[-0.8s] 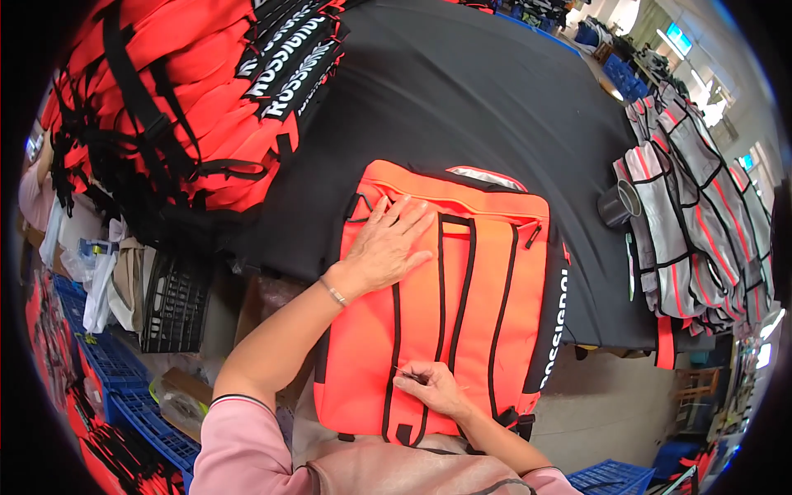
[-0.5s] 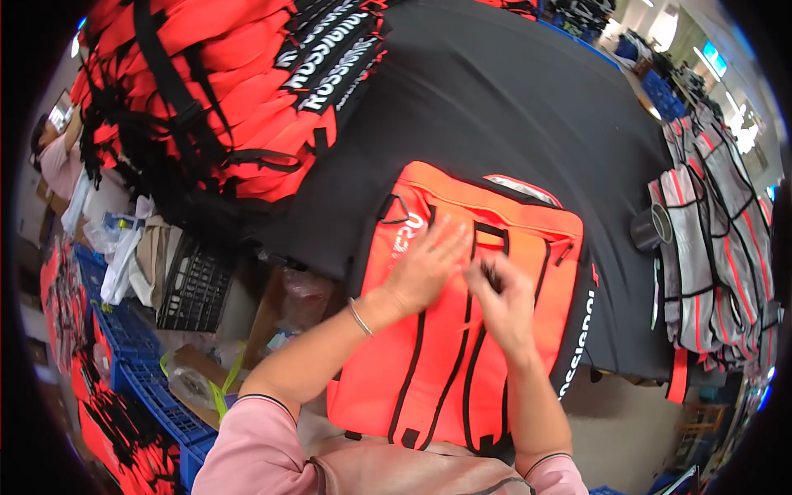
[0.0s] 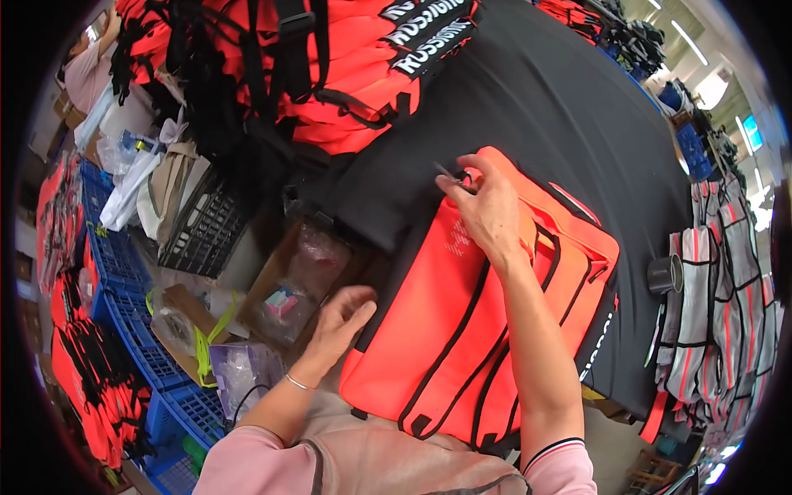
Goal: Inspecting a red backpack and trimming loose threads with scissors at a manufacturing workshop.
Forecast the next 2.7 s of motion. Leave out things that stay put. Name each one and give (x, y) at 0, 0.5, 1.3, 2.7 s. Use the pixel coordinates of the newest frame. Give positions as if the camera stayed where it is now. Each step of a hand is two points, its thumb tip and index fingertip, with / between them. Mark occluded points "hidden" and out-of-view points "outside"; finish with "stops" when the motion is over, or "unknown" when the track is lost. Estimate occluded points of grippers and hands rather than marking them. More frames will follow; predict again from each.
red backpack with black trim: (476, 303) (477, 316) (518, 342) (500, 347)
small black thread scissors: (452, 176) (465, 198) (593, 315) (564, 282)
left hand: (374, 311)/(376, 295) (403, 372)/(411, 342) (427, 389)/(421, 341) (453, 325)/(445, 305)
right hand: (439, 184)/(464, 172) (461, 209)/(472, 191) (570, 308)/(589, 297) (545, 278)/(563, 265)

